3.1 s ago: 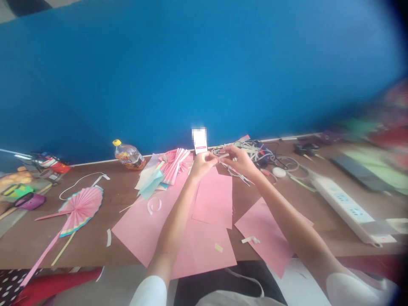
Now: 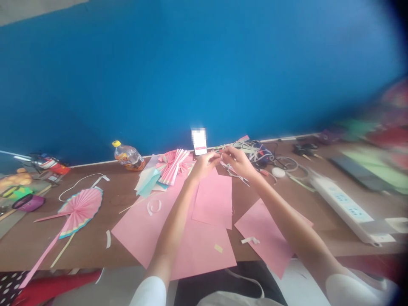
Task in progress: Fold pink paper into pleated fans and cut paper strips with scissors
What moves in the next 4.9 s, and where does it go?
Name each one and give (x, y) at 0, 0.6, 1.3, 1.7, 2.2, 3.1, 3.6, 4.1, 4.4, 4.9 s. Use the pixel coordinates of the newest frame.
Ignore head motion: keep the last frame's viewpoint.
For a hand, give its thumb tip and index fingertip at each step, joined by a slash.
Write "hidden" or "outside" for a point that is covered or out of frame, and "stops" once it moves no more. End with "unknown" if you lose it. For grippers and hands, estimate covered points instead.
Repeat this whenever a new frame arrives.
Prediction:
thin pink paper strip: (221, 156) (218, 156) (221, 153) (219, 154) (221, 154) (219, 155) (202, 159) (207, 158) (211, 158) (218, 157)
left hand: (222, 159)/(224, 158) (219, 157)/(221, 152) (220, 155)/(222, 156) (219, 156)/(220, 158) (221, 156)/(222, 158) (219, 159)/(222, 155) (204, 157)/(203, 160) (198, 160)/(196, 156) (197, 158)/(197, 154) (215, 155)/(220, 156)
right hand: (223, 155)/(221, 156) (221, 154)/(220, 155) (222, 154)/(223, 154) (222, 155)/(221, 154) (223, 153)/(224, 154) (220, 154)/(220, 160) (234, 166)/(233, 167) (235, 172)/(233, 171) (235, 163)/(233, 164) (227, 158)/(225, 160)

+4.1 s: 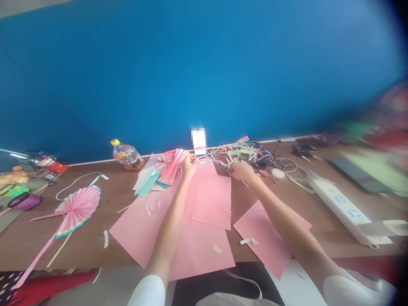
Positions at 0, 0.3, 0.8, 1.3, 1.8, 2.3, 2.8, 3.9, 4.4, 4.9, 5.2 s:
thin pink paper strip: (207, 159) (211, 158) (218, 158) (219, 157) (221, 157) (223, 156) (230, 157) (221, 155) (216, 160) hidden hidden
left hand: (197, 160)/(196, 156) (197, 158)/(197, 154) (215, 155)/(220, 157) (220, 156)/(223, 158) (225, 161)/(222, 155) (220, 162)/(224, 160) (226, 165)/(231, 162) (221, 159)/(223, 163) (211, 153)/(212, 161) (209, 170)/(206, 174) (209, 174)/(208, 175)
right hand: (234, 172)/(232, 172) (234, 163)/(233, 164) (227, 159)/(225, 161) (222, 158)/(223, 157) (227, 154)/(224, 157) (228, 152)/(226, 157) (237, 146)/(235, 151) (233, 149)/(230, 152) (224, 160)/(235, 168) (230, 173)/(236, 178) (234, 178)/(237, 180)

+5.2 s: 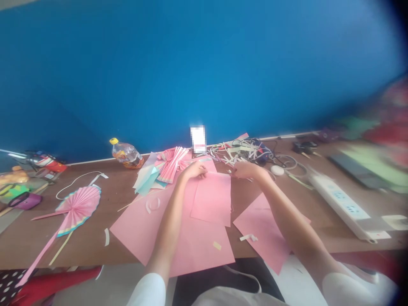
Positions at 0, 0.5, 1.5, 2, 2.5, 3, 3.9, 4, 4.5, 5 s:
thin pink paper strip: hidden hidden (211, 173) (218, 164) (220, 162) (216, 175) (207, 154) (208, 155) (217, 156) (217, 158)
left hand: (209, 172)/(207, 173) (206, 168)/(206, 167) (223, 167)/(223, 165) (218, 162)/(219, 166) (221, 161)/(220, 165) (216, 155)/(212, 159) (208, 157)/(211, 149) (210, 159)/(212, 150) (216, 163)/(219, 151) (215, 167)/(221, 155)
right hand: (234, 176)/(236, 178) (232, 170)/(237, 175) (225, 167)/(222, 170) (227, 164)/(222, 164) (228, 162)/(223, 164) (223, 158)/(220, 157) (233, 152)/(230, 148) (232, 157)/(229, 156) (219, 156)/(222, 143) (217, 158)/(219, 149)

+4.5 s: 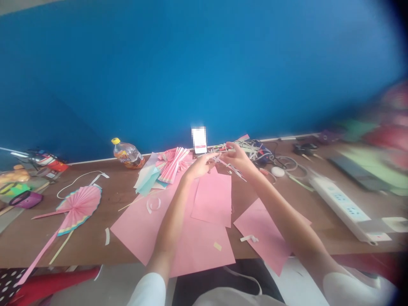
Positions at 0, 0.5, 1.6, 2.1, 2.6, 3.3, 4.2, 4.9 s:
thin pink paper strip: (218, 157) (218, 159) (218, 160) (216, 163) (213, 167) (212, 160) (213, 164) hidden
left hand: (217, 164)/(221, 152) (216, 168)/(222, 156) (220, 166)/(216, 163) (213, 168)/(213, 165) (214, 174)/(217, 158) (210, 168)/(216, 159) (211, 167)/(212, 163) (206, 173)/(206, 162)
right hand: (221, 156)/(223, 144) (219, 158)/(220, 150) (221, 154)/(225, 147) (235, 150)/(235, 144) (216, 170)/(212, 170) (224, 166)/(220, 159) (224, 162)/(216, 162) (224, 168)/(224, 170)

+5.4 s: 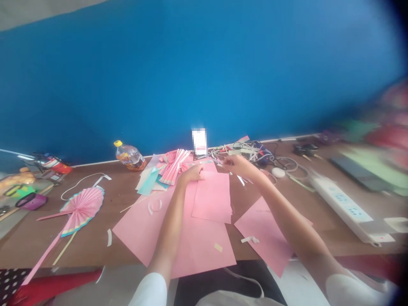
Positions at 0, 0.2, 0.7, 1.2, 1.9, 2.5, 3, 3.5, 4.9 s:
small pink paper sheet: (212, 196) (211, 190) (212, 186) (214, 184) (215, 185) (216, 185) (217, 185) (217, 185) (206, 172)
left hand: (205, 178)/(204, 172) (208, 168)/(206, 166) (217, 157)/(220, 156) (218, 157)/(220, 155) (218, 157)/(221, 154) (219, 156)/(222, 154) (220, 155)/(222, 153) (220, 155)/(222, 153) (198, 144)/(200, 144)
right hand: (225, 166)/(226, 169) (222, 165)/(223, 168) (220, 157)/(221, 161) (221, 157)/(221, 160) (222, 157)/(221, 159) (222, 156)/(221, 159) (223, 156)/(222, 159) (223, 156)/(223, 159) (228, 154)/(228, 159)

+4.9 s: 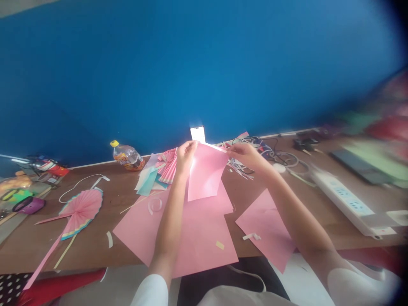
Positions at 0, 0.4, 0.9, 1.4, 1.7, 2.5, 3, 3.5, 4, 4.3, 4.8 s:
small pink paper sheet: (207, 171) (208, 170) (208, 172) (214, 167) (211, 168) (216, 178) (217, 189) (219, 184) (213, 182) (208, 185) (211, 188)
narrow pale pink paper strip: hidden hidden hidden hidden hidden hidden (231, 144) (230, 144) (224, 150) (226, 156) (224, 160)
left hand: (197, 142)/(200, 142) (197, 143)/(200, 144) (200, 145)/(202, 148) (197, 143)/(200, 148) (197, 143)/(199, 144) (208, 149)/(212, 151) (217, 162)/(218, 160) (212, 151)/(217, 157) (210, 152)/(210, 156) (212, 158)/(210, 162) (220, 164)/(217, 167)
right hand: (228, 152)/(229, 156) (230, 150)/(232, 155) (234, 148)/(234, 152) (232, 149)/(232, 155) (233, 149)/(232, 153) (240, 140)/(241, 145) (251, 132)/(250, 138) (245, 135)/(245, 143) (243, 140)/(245, 146) (246, 150)/(250, 159) (230, 154)/(228, 159)

